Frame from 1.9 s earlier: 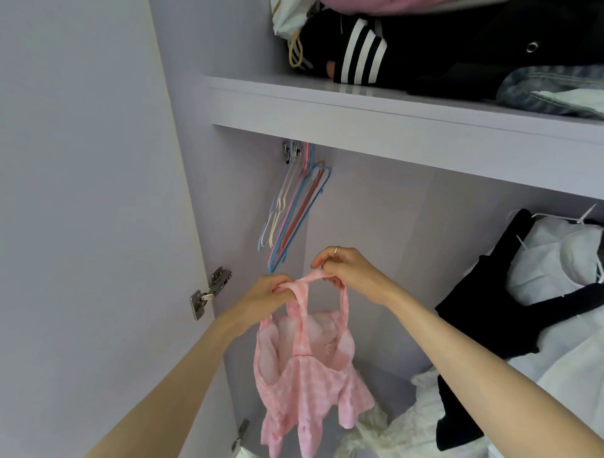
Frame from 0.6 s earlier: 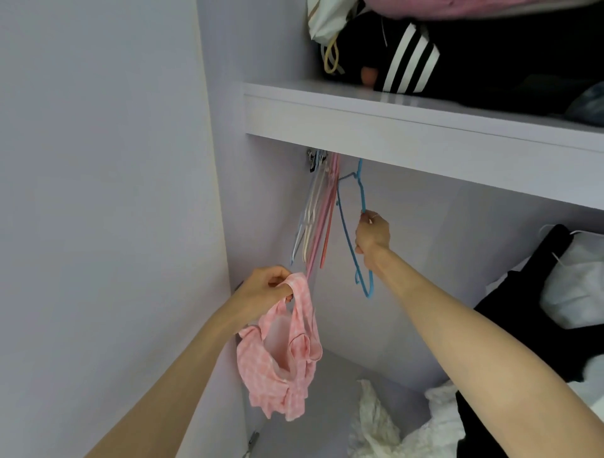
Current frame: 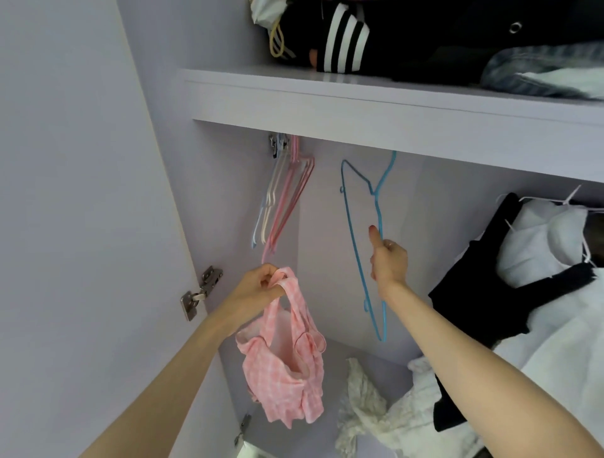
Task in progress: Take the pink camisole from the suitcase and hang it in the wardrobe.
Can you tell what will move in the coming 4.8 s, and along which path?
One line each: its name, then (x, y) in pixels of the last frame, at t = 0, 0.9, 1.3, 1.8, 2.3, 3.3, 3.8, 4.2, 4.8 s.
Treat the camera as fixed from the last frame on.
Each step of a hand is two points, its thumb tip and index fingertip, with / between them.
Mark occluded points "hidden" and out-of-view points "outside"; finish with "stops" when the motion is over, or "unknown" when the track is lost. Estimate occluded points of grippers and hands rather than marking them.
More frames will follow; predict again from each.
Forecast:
pink checked camisole: (282, 364) (300, 375) (291, 378) (291, 378) (313, 376) (304, 391) (300, 421) (322, 457) (352, 454)
blue wire hanger: (365, 241) (378, 344) (394, 339) (394, 347) (395, 347) (373, 338) (362, 333) (380, 337) (391, 350)
left hand: (288, 284)/(284, 284) (298, 312)/(298, 308) (287, 323)/(285, 311) (294, 316)/(289, 301) (292, 321)/(310, 313) (303, 335)/(313, 330) (292, 346)/(305, 341) (295, 395)/(311, 398) (321, 409)/(297, 395)
right hand: (371, 228)/(379, 254) (390, 292)/(380, 311) (423, 289)/(412, 308) (411, 297)/(403, 316) (426, 300)/(413, 309) unknown

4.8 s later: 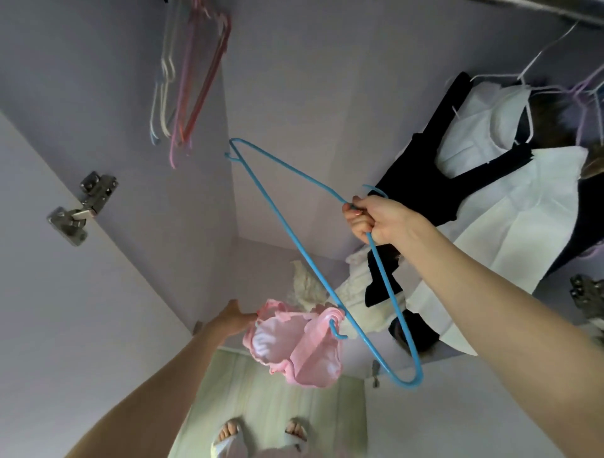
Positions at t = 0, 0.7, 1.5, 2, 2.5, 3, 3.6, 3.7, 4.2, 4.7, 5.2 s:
pink checked camisole: (295, 345) (304, 371) (291, 322) (288, 315) (335, 287) (297, 308) (382, 236) (389, 225) (385, 200) (398, 217) (400, 226)
blue wire hanger: (332, 250) (350, 276) (371, 270) (361, 258) (361, 259) (367, 232) (490, 184) (509, 176) (531, 127) (573, 168) (582, 169)
left hand: (265, 312)/(240, 303) (262, 296)/(262, 297) (230, 238)/(233, 234) (260, 236)/(270, 236) (299, 211)/(315, 189) (299, 187)/(310, 182) (385, 150)/(425, 121) (418, 123)/(486, 72) (424, 68)/outside (445, 71)/outside (440, 113)/outside
right hand: (350, 202)/(348, 207) (368, 219)/(368, 231) (372, 206)/(372, 230) (371, 193)/(364, 218) (346, 237)/(330, 233) (401, 250)/(435, 261) (480, 205)/(468, 208) (497, 192)/(481, 190) (517, 135)/(501, 127) (563, 169)/(541, 172) (566, 190)/(559, 190)

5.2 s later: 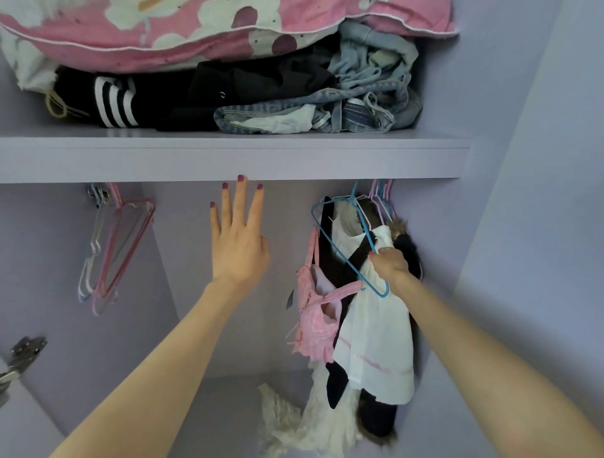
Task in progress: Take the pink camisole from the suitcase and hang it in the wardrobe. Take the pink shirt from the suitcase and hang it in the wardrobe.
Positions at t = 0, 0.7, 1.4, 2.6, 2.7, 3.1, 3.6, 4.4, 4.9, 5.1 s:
pale pink collared shirt: hidden outside outside outside outside outside outside outside outside (256, 417)
left hand: (247, 235)/(255, 185) outside outside outside outside outside outside outside (206, 404)/(243, 391) (203, 379)/(222, 366)
right hand: (371, 252)/(375, 253) outside outside outside outside outside outside outside (233, 369)/(220, 377) (244, 341)/(242, 348)

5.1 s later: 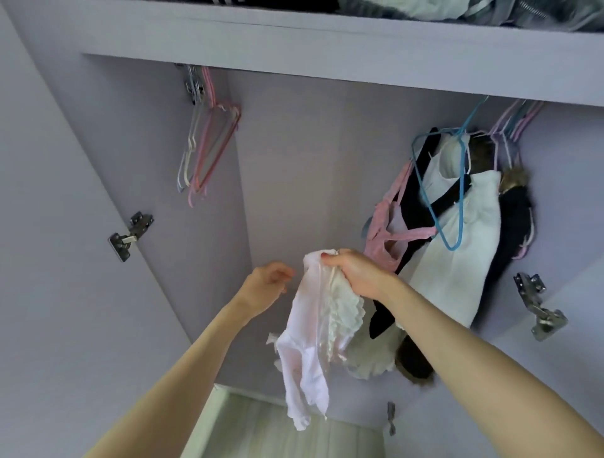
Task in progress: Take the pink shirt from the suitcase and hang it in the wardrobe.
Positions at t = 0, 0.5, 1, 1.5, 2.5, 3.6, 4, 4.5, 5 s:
pale pink collared shirt: (316, 326) (323, 306) (282, 262) (268, 274) (244, 265) (168, 272) (177, 276) (193, 303) (214, 315)
coral wire hanger: (217, 146) (217, 146) (217, 146) (217, 146) (217, 146) (214, 155) (242, 122) (286, 176) (290, 222)
left hand: (277, 282)/(295, 275) (294, 248)/(294, 251) (226, 243)/(232, 236) (249, 240)/(231, 225) (193, 227)/(195, 236) (157, 203)/(160, 201) (164, 204)/(168, 202) (191, 227)/(192, 230) (204, 246)/(204, 254)
right hand: (318, 259)/(314, 265) (315, 208)/(322, 216) (312, 177)/(331, 174) (331, 197)/(346, 195) (319, 213)/(317, 222) (202, 149)/(201, 153) (241, 124)/(243, 122) (273, 178)/(278, 183) (297, 199)/(294, 225)

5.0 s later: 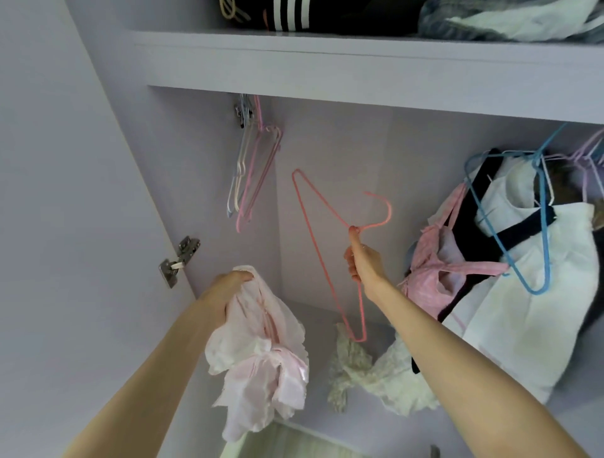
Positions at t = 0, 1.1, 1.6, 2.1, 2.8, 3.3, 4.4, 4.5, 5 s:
pale pink collared shirt: (260, 351) (251, 344) (279, 323) (261, 300) (263, 289) (324, 275) (358, 288) (359, 289) (360, 298)
coral wire hanger: (338, 250) (325, 298) (319, 287) (297, 234) (275, 236) (337, 226) (369, 219) (373, 218) (372, 230)
left hand: (252, 277)/(251, 284) (273, 268)/(281, 266) (292, 262)/(287, 249) (268, 214)/(271, 211) (239, 214)/(236, 211) (304, 210)/(297, 203) (345, 213)/(342, 197) (339, 216)/(339, 199) (319, 219)/(325, 217)
right hand: (349, 228)/(346, 256) (329, 263)/(320, 280) (328, 241)/(332, 257) (301, 293)/(310, 271) (363, 241)/(365, 241) (387, 212)/(374, 206) (401, 219)/(410, 230) (406, 220)/(420, 233) (441, 246)/(455, 246)

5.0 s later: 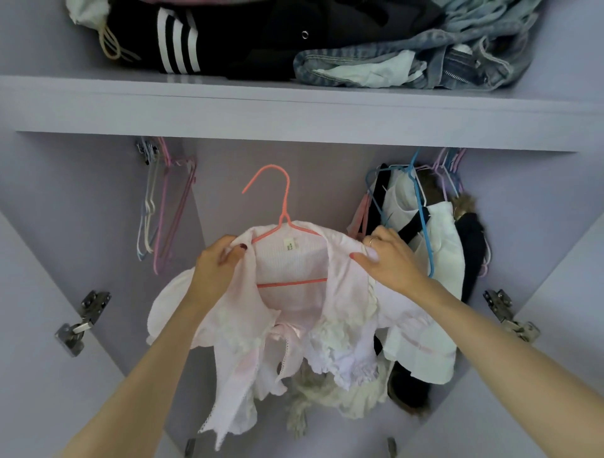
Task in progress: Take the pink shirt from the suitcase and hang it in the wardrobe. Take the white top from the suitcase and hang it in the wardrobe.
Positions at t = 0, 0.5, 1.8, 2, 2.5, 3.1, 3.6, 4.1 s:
pale pink collared shirt: (288, 316) (342, 317) (397, 267) (397, 269) (407, 276) (446, 346) (446, 346) hidden
coral wire hanger: (287, 250) (335, 239) (421, 188) (418, 189) (429, 198) (479, 251) hidden hidden
left hand: (240, 247)/(246, 244) (259, 228)/(274, 215) (298, 176)/(322, 120) (301, 180)/(323, 121) (332, 250)/(340, 205) outside outside outside
right hand: (352, 253)/(363, 251) (383, 248)/(392, 259) (448, 217)/(447, 227) (444, 219)/(444, 229) (462, 250)/(466, 250) outside outside outside

